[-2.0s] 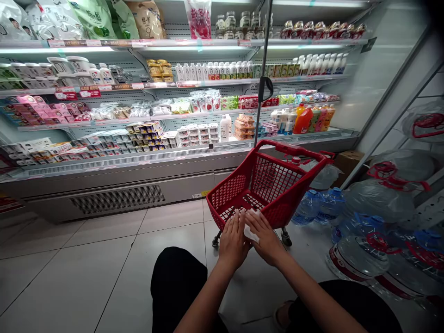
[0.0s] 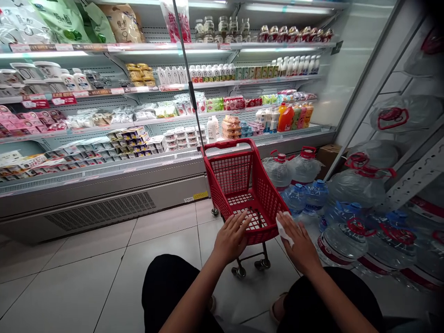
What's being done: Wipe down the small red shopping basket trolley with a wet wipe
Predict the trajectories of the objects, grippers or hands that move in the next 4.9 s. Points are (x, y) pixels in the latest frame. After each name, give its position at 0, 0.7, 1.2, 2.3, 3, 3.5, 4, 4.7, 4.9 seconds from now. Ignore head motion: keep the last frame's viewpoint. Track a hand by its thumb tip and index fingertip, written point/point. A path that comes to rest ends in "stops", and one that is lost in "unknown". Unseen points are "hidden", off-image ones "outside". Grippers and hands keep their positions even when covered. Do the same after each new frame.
white wet wipe: (284, 228) (281, 245) (276, 239) (301, 233) (273, 217) (246, 211) (258, 207) (240, 206) (245, 207)
left hand: (243, 237)/(250, 217) (253, 236)/(254, 210) (260, 234)/(260, 208) (246, 221)/(246, 202) (237, 216)/(238, 198) (238, 216)/(240, 197) (244, 221)/(246, 199) (232, 213)/(235, 191) (226, 214)/(235, 190)
right hand: (282, 236)/(278, 217) (280, 251)/(275, 229) (277, 244)/(279, 223) (297, 240)/(300, 220) (272, 225)/(269, 207) (248, 219)/(245, 201) (256, 213)/(251, 199) (238, 215)/(233, 197) (243, 215)/(237, 199)

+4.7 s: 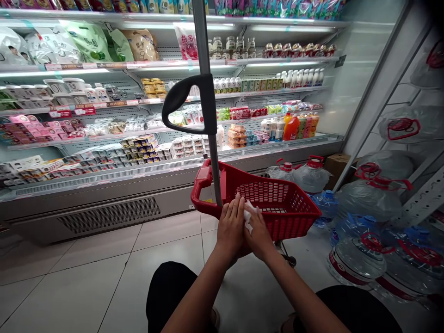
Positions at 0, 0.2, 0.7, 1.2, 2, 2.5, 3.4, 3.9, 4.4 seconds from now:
white wet wipe: (249, 214) (254, 215) (253, 215) (253, 216) (277, 221) (281, 222) (259, 224) (261, 227) (270, 227)
left hand: (240, 220)/(244, 199) (235, 221)/(244, 197) (241, 225)/(249, 201) (243, 225)/(249, 202) (248, 230)/(255, 209) (245, 230)/(250, 208) (252, 233)/(255, 210) (256, 235)/(257, 211) (263, 238)/(263, 212)
right hand: (247, 222)/(242, 204) (251, 223)/(245, 206) (250, 221)/(245, 207) (249, 221)/(244, 208) (272, 226)/(271, 210) (276, 227)/(273, 214) (259, 231)/(255, 212) (259, 232)/(258, 213) (271, 236)/(271, 215)

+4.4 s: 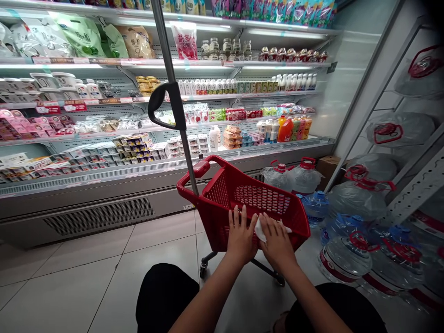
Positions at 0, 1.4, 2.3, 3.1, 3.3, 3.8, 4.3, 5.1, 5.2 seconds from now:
small red shopping trolley: (243, 203) (235, 200) stops
white wet wipe: (262, 228) (246, 231) (249, 251) (257, 246) (264, 243) (270, 234) (270, 233) (254, 247) (250, 250)
left hand: (255, 239)/(255, 213) (243, 234)/(245, 212) (238, 235)/(241, 211) (248, 233)/(246, 218) (244, 229)/(242, 215) (243, 226)/(235, 213) (248, 233)/(241, 215) (243, 238)/(238, 216) (239, 237)/(234, 216)
right hand: (263, 236)/(263, 216) (252, 240)/(247, 218) (256, 264)/(246, 237) (259, 257)/(249, 236) (266, 254)/(255, 234) (266, 247)/(257, 228) (270, 247)/(260, 227) (257, 258)/(245, 239) (254, 263)/(240, 241)

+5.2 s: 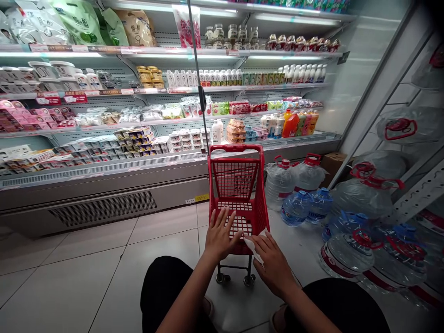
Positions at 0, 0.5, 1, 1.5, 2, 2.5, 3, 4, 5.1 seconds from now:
small red shopping trolley: (237, 196) (245, 198) (250, 196) (257, 196) (264, 201) (272, 204) (273, 202) (271, 199) (268, 198)
white wet wipe: (253, 245) (254, 234) (246, 228) (264, 216) (274, 210) (271, 219) (258, 225) (303, 198) (303, 196)
left hand: (242, 232)/(237, 211) (237, 227)/(235, 209) (237, 218)/(236, 202) (237, 217)/(232, 203) (244, 224)/(239, 206) (244, 226)/(240, 206) (247, 224)/(242, 206) (246, 218)/(246, 202) (266, 215)/(261, 198)
right hand: (257, 257)/(244, 236) (258, 244)/(246, 226) (256, 242)/(247, 219) (265, 224)/(255, 209) (276, 224)/(267, 209) (274, 235)/(265, 218) (261, 238)/(253, 221) (299, 210)/(296, 193) (303, 212)/(298, 194)

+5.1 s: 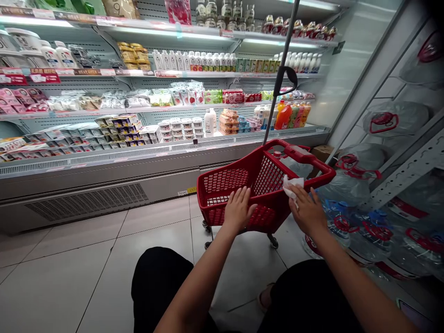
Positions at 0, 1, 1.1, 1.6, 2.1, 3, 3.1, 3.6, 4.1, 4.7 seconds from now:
small red shopping trolley: (258, 189) (260, 187) (260, 187) (254, 187) (250, 185) stops
white wet wipe: (291, 187) (298, 184) (277, 189) (288, 182) (263, 188) (269, 184) (257, 189) (249, 192) (250, 193) (226, 205)
left hand: (256, 206)/(252, 189) (274, 209)/(270, 188) (273, 210)/(270, 189) (264, 213)/(260, 193) (250, 216)/(248, 196) (234, 215)/(233, 197) (235, 214)/(234, 196) (232, 217)/(229, 197) (227, 221)/(226, 197) (220, 219)/(219, 196)
right hand: (291, 201)/(286, 185) (293, 200)/(291, 183) (281, 203)/(276, 188) (285, 197)/(280, 183) (264, 200)/(259, 187) (267, 198)/(262, 185) (257, 203)/(252, 189) (249, 205)/(244, 193) (248, 207)/(242, 194) (230, 219)/(223, 205)

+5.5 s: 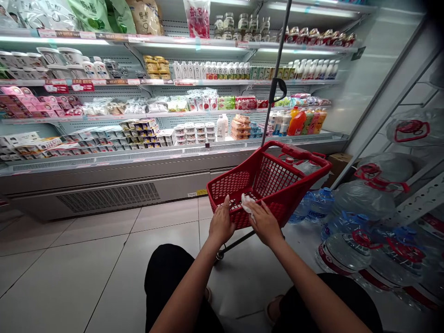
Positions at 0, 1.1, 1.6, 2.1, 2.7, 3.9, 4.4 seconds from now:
white wet wipe: (247, 203) (261, 201) (268, 199) (278, 197) (289, 196) (321, 185) (271, 195)
left hand: (230, 223)/(228, 197) (230, 224)/(234, 206) (232, 222)/(233, 204) (242, 223)/(248, 203) (243, 222)/(250, 204) (263, 220)/(269, 200) (259, 221)/(263, 201)
right hand: (249, 216)/(242, 204) (263, 214)/(256, 201) (266, 213)/(260, 200) (277, 210)/(271, 197) (287, 210)/(281, 196) (321, 200)/(317, 183) (274, 210)/(267, 196)

